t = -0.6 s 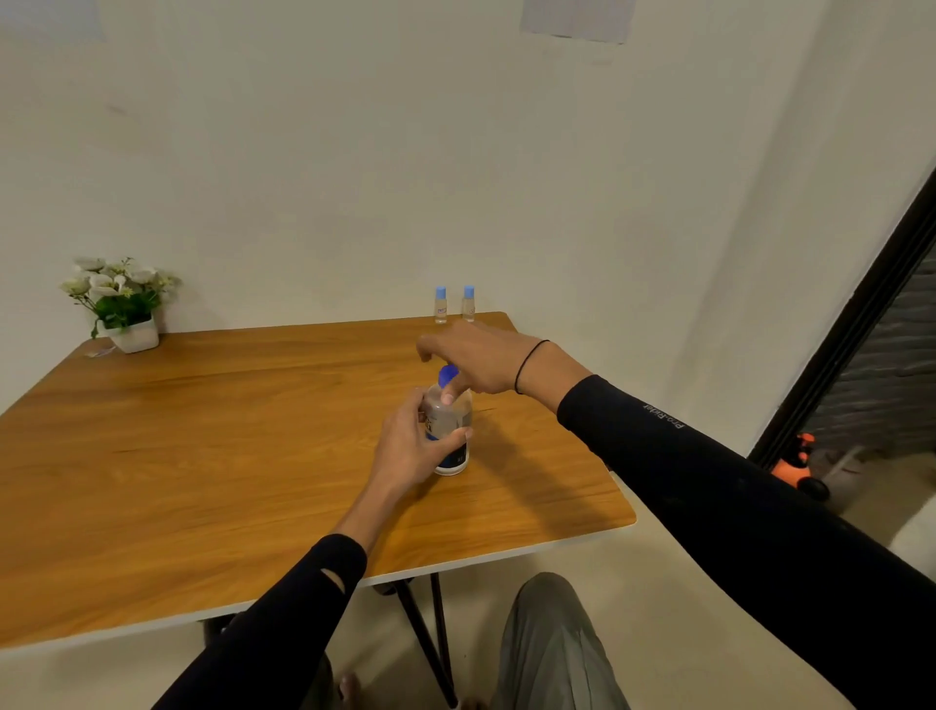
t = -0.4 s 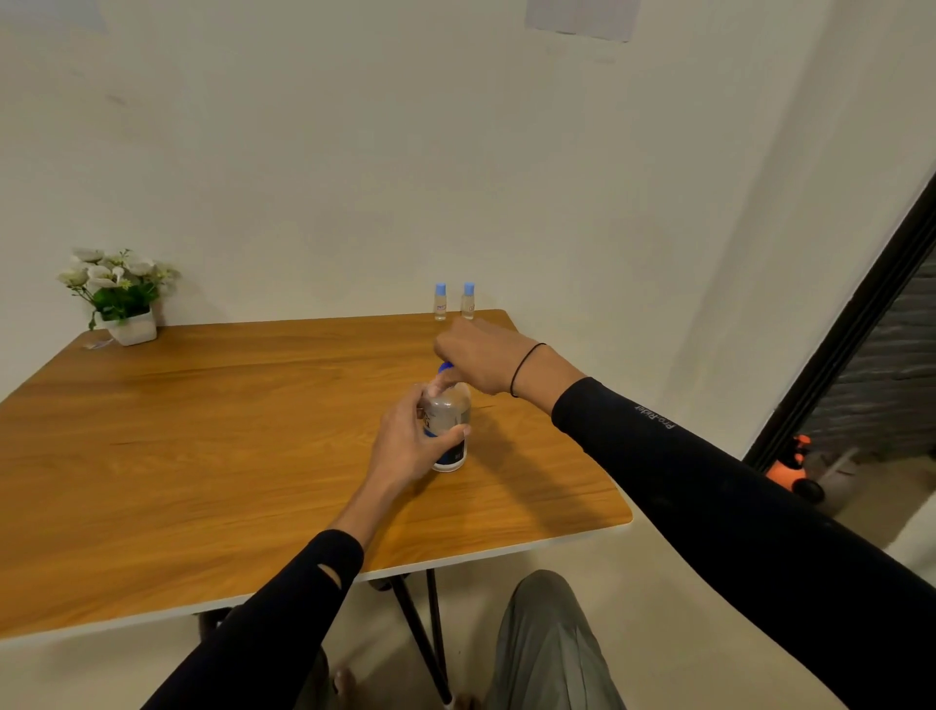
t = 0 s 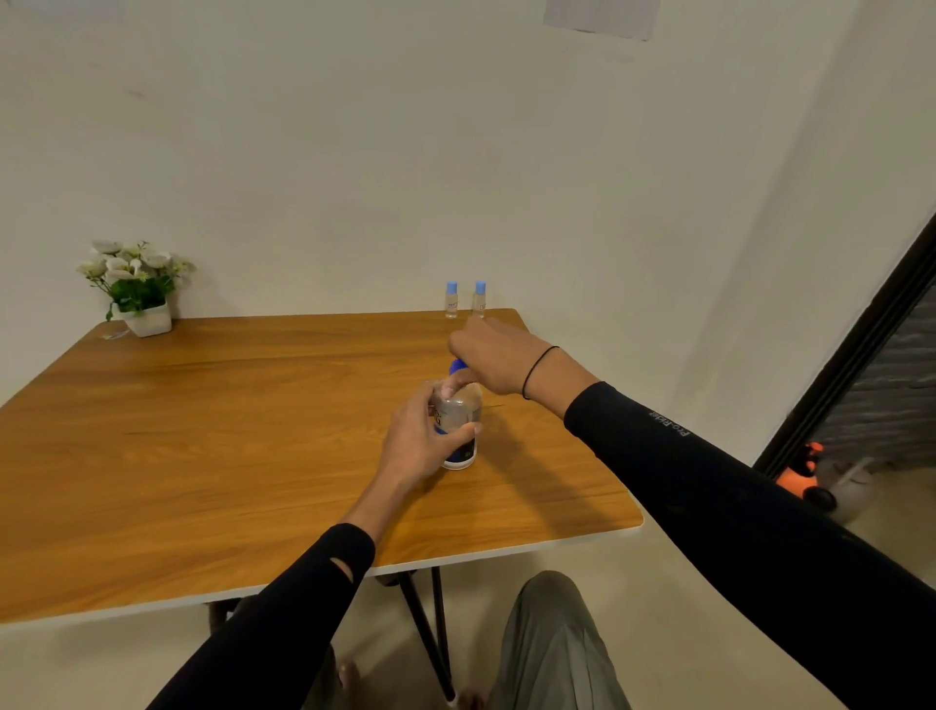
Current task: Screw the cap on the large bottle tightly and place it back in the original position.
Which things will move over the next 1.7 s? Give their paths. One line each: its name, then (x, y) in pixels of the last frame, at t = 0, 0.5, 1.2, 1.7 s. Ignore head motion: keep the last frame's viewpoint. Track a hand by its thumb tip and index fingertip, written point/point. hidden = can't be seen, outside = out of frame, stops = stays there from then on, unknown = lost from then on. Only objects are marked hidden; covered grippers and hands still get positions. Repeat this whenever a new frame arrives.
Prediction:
large clear plastic bottle: (458, 423) (389, 414) (216, 332) (202, 290)
dark blue bottle cap: (459, 367) (387, 364) (205, 291) (192, 258)
left hand: (479, 425)/(453, 387) (404, 428)/(380, 383) (225, 355)/(206, 325) (191, 316)/(193, 324)
right hand: (442, 380)/(472, 365) (380, 421)/(398, 394) (202, 345)/(221, 319) (193, 306)/(226, 288)

